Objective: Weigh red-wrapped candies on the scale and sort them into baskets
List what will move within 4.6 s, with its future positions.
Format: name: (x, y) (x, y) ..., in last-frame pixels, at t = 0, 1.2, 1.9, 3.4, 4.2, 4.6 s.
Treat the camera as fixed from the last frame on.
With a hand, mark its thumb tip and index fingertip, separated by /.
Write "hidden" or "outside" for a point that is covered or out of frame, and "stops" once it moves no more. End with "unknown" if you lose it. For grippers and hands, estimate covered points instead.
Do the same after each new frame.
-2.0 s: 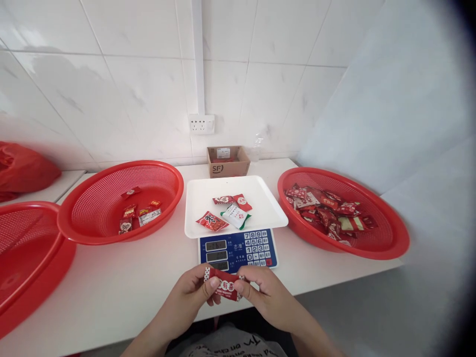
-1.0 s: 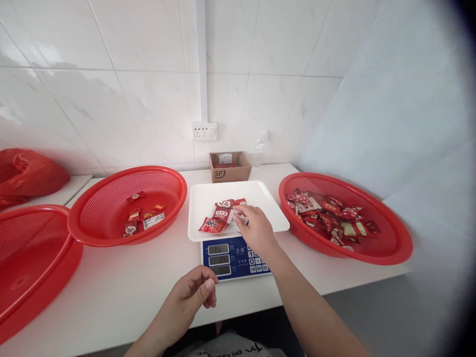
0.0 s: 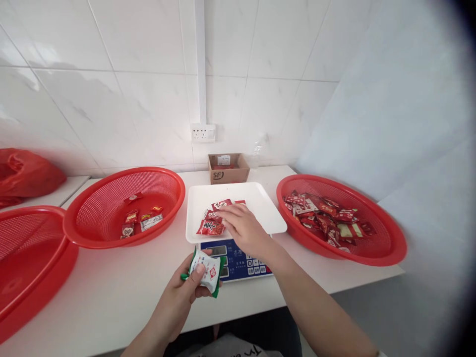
white and green packet: (205, 271) (206, 277) (225, 291) (229, 295) (224, 297) (213, 301)
small red and black candy: hidden hidden hidden hidden (282, 198) (242, 208)
left hand: (204, 262)/(210, 252) (203, 268)/(210, 259) (232, 308)/(232, 291) (230, 291)/(222, 274) (224, 296)/(222, 278) (216, 302)/(218, 284)
right hand: (223, 221)/(212, 216) (204, 230)/(203, 214) (229, 327)/(215, 266) (298, 213)/(300, 219) (279, 204)/(279, 196) (249, 211)/(245, 203)

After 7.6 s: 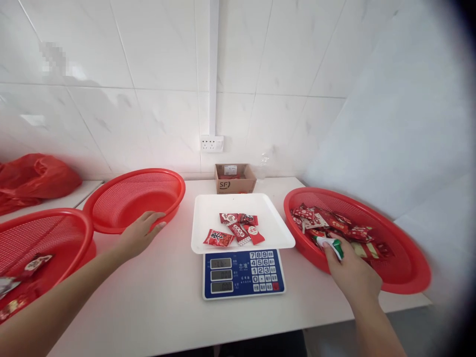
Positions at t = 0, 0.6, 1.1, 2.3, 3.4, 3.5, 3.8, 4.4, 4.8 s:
red candy with black lettering: (219, 238) (223, 236) (170, 204) (128, 211) stops
red candy with round white logo: (254, 233) (254, 233) (254, 233) (254, 233) (254, 233) (254, 233) (256, 230) (200, 209) (170, 198)
left hand: (164, 221)/(165, 215) (225, 243)/(230, 237) (175, 205)/(175, 202) (174, 206)/(182, 199) (209, 214)/(217, 210) (222, 222)/(235, 220) (249, 232)/(260, 234) (192, 201)/(194, 196) (250, 224)/(259, 221)

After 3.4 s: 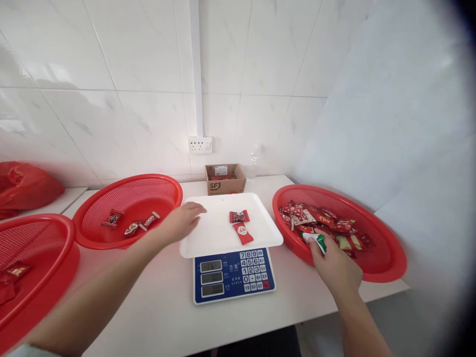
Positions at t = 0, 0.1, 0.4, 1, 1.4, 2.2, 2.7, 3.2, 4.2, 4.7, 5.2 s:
white and green packet: (315, 241) (315, 241) (316, 242) (315, 242) (313, 242) (313, 234) (218, 224) stops
red candy with round white logo: (243, 233) (243, 233) (245, 230) (190, 213) (159, 203) stops
left hand: (197, 217)/(206, 213) (211, 225)/(224, 221) (238, 233)/(249, 234) (180, 205)/(183, 200) (239, 224)/(248, 222) (163, 245)/(163, 241) (165, 243)/(166, 242) (168, 242)/(170, 243) (173, 244)/(174, 244) stops
right hand: (314, 238)/(318, 232) (313, 238)/(318, 232) (313, 239)/(317, 232) (313, 238)/(318, 232) (313, 238)/(318, 234) (312, 229)/(320, 222) (256, 219)/(254, 205) (324, 234)/(328, 226) (301, 237)/(297, 234) (311, 212)/(309, 216) (254, 215)/(252, 214)

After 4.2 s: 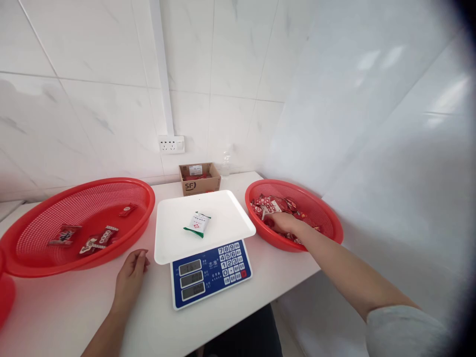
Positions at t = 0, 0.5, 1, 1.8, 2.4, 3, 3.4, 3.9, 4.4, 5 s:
flat bright red patterned packet: hidden hidden (236, 213) (208, 236) (196, 242) (202, 242) (198, 246) (195, 243) stops
right hand: (271, 226)/(267, 224) (277, 203)/(276, 207) (229, 212)/(227, 210) (205, 242)/(197, 236) (204, 246)/(186, 247) (208, 233)/(204, 230) (200, 256)/(193, 243) (245, 209)/(241, 202) (266, 225)/(265, 223) (255, 208)/(253, 212)

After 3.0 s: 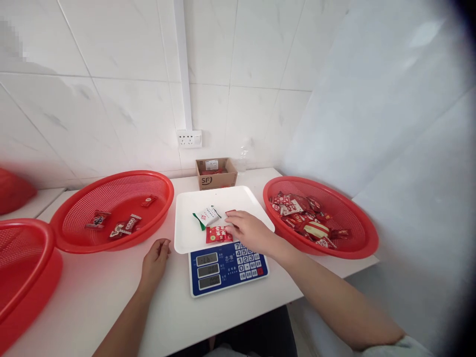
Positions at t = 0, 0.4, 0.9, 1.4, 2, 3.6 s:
right hand: (226, 227)/(221, 224) (217, 249)/(210, 236) (264, 205)/(259, 198) (285, 223)/(283, 221) (274, 205)/(271, 209) (297, 225)/(293, 221)

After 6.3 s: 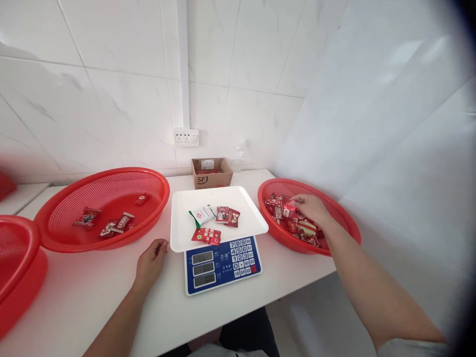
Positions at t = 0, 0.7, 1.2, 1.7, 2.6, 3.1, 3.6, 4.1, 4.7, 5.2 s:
red plastic basket: (103, 208) (103, 208) (103, 208) (103, 208) (103, 208) (109, 207) (82, 256) (48, 320) outside outside
maroon wrapped candy: (234, 217) (234, 217) (234, 217) (234, 217) (234, 232) stops
red and yellow candy: (291, 207) (218, 221) (215, 225) stops
left hand: (166, 243)/(168, 245) (166, 244)/(168, 245) (166, 244)/(169, 244) (175, 234)/(177, 230) (242, 239)/(242, 232) (137, 226)/(137, 224) unknown
right hand: (293, 202)/(289, 202) (227, 210)/(221, 205) (281, 227)/(278, 216) (280, 227)/(278, 221) stops

